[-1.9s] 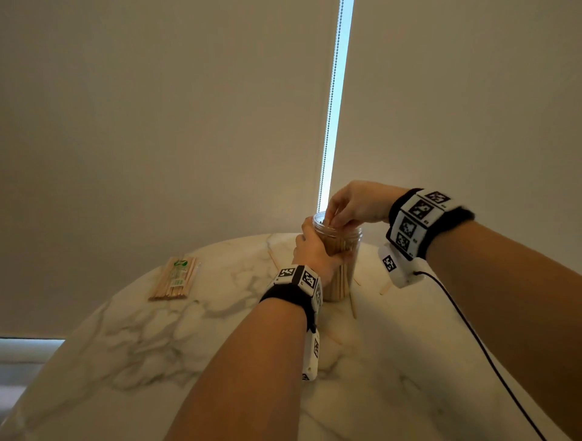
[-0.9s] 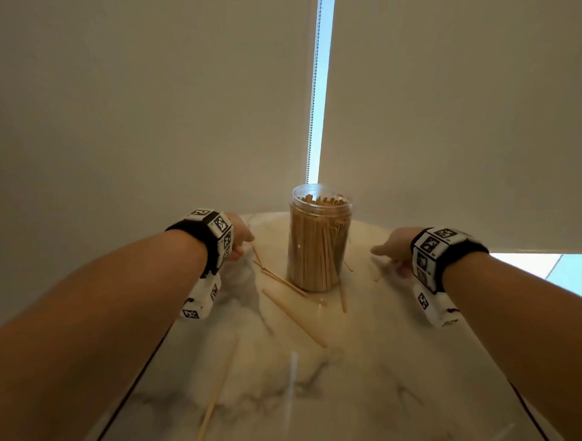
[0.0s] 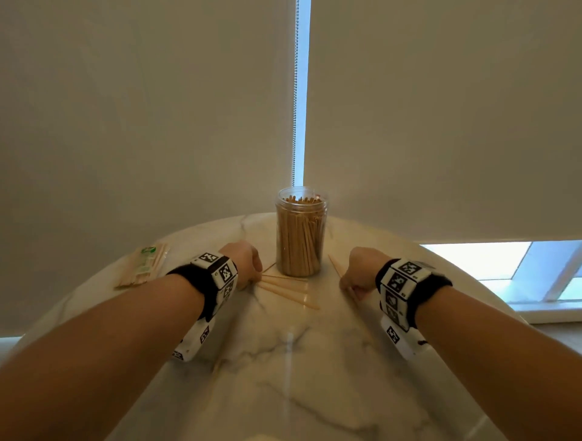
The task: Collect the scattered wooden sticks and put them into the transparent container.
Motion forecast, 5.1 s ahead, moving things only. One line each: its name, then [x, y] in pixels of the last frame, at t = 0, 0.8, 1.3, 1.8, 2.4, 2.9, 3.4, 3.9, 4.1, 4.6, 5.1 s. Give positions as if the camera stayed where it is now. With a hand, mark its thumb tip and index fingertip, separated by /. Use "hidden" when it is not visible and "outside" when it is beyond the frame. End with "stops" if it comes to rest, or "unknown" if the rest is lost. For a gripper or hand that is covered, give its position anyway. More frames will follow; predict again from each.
thin wooden stick: [341, 275] [346, 345] [338, 357] [342, 380] outside [305, 270] [309, 266] [307, 342] [291, 344] hidden hidden
thin wooden stick: [268, 268] hidden hidden [274, 288] [248, 266] [212, 304] [134, 329] [46, 358] [76, 367] [139, 327] [123, 364]
thin wooden stick: [217, 366] [217, 366] [217, 366] [217, 366] [217, 366] [217, 366] [273, 347] hidden hidden hidden hidden
left hand: [259, 277]/[258, 270] [259, 306]/[257, 306] [260, 320]/[255, 317] [258, 302]/[263, 324] [253, 265]/[272, 296] [239, 310]/[218, 331] [247, 370]/[235, 360] [117, 276]/[118, 300] [135, 282]/[139, 304] [168, 280]/[175, 264] [159, 251]/[180, 318]
right hand: [341, 285]/[353, 289] [355, 357]/[361, 353] [360, 365]/[366, 352] [364, 382]/[368, 360] [307, 360]/[302, 352] [296, 286]/[293, 290] [319, 301]/[322, 299] [330, 335]/[336, 321] [305, 352]/[311, 360] [174, 332]/[197, 319] [236, 299]/[232, 310]

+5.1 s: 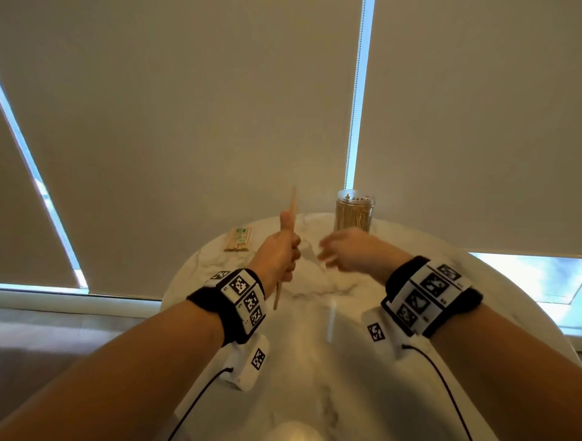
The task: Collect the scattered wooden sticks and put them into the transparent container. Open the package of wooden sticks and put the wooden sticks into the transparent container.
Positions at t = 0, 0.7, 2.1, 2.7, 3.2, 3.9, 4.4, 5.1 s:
clear plastic stick wrapper with green label: [239, 238] [239, 238] [239, 238] [239, 238] [239, 238] [250, 232] [301, 244] [335, 204]
bundle of wooden sticks: [238, 240] [238, 240] [238, 240] [238, 240] [238, 240] [271, 243] [301, 246] [334, 206]
thin wooden stick: [286, 247] [309, 240] hidden hidden hidden hidden hidden hidden
left hand: [289, 209]/[296, 244] [290, 193]/[304, 233] [365, 219]/[339, 191] [366, 218]/[340, 193] [366, 219]/[340, 193] [259, 252]/[242, 241] [292, 214]/[298, 220] [341, 190]/[340, 189]
right hand: [322, 241]/[317, 250] [311, 288]/[312, 287] [358, 195]/[357, 192] [350, 197]/[346, 196] [347, 193]/[348, 196] [323, 229]/[333, 239] [318, 234]/[319, 220] [355, 207]/[355, 209]

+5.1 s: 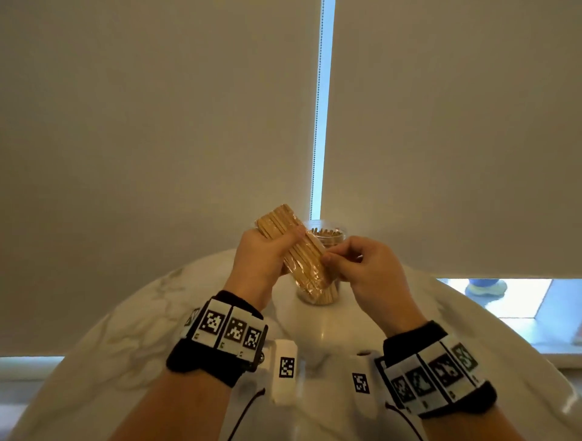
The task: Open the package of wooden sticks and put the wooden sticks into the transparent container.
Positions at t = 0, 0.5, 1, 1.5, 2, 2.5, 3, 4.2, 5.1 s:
clear plastic stick wrapper with green label: [295, 252] [290, 256] [268, 250] [268, 236] [298, 221] [298, 226] [255, 227] [313, 341] [313, 341]
bundle of wooden sticks: [295, 252] [290, 256] [268, 250] [270, 238] [315, 273] [320, 276] [345, 278] [349, 282] [332, 262]
left hand: [303, 230]/[302, 228] [294, 232]/[293, 234] [269, 227]/[270, 228] [263, 211]/[265, 205] [296, 198]/[300, 197] [303, 210]/[307, 205] [248, 210]/[254, 208] [363, 297]/[355, 306] [319, 234]/[319, 251]
right hand: [322, 254]/[322, 257] [319, 253]/[319, 256] [304, 268]/[303, 267] [335, 261]/[318, 284] [324, 288]/[302, 294] [324, 284]/[310, 296] [358, 283]/[351, 293] [355, 237]/[358, 265] [351, 232]/[352, 271]

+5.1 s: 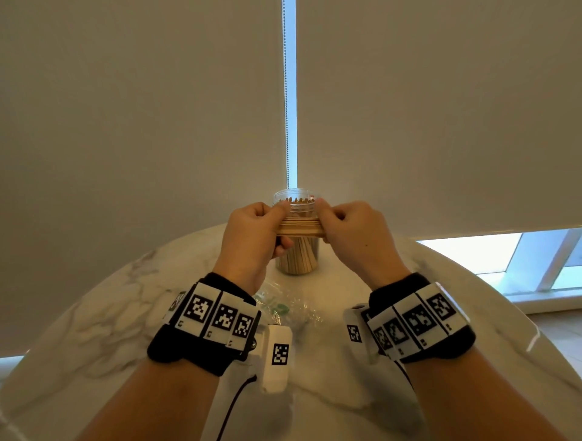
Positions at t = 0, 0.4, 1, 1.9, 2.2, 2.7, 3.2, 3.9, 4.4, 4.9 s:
bundle of wooden sticks: [300, 226] [334, 218] [312, 183] [301, 201] [303, 202] [303, 208] [303, 205] [306, 203] [304, 211] [301, 214]
left hand: [287, 199]/[288, 217] [275, 213]/[272, 203] [315, 223]/[278, 195] [312, 227]/[276, 195] [314, 228]/[277, 195] [314, 230]/[278, 195] stops
right hand: [320, 194]/[324, 236] [362, 200]/[363, 230] [304, 154]/[328, 161] [286, 192]/[305, 178] [290, 190]/[307, 180] [291, 194]/[298, 194] [295, 185]/[297, 188] [299, 188]/[297, 194] [288, 196]/[292, 200] [284, 195]/[291, 200]

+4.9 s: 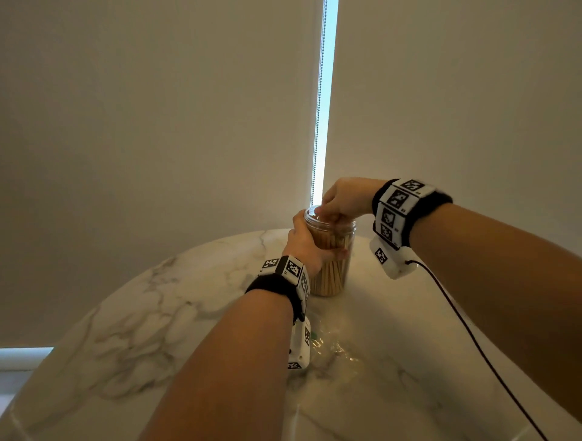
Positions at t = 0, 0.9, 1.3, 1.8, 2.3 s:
left hand: [346, 254]/[306, 210] [346, 253]/[303, 212] [348, 256]/[306, 213] [343, 257]/[303, 213] [330, 254]/[296, 248]
right hand: [318, 212]/[325, 217] [316, 207]/[322, 209] [318, 215]/[319, 218] [317, 213]/[314, 216] [365, 210]/[371, 222]

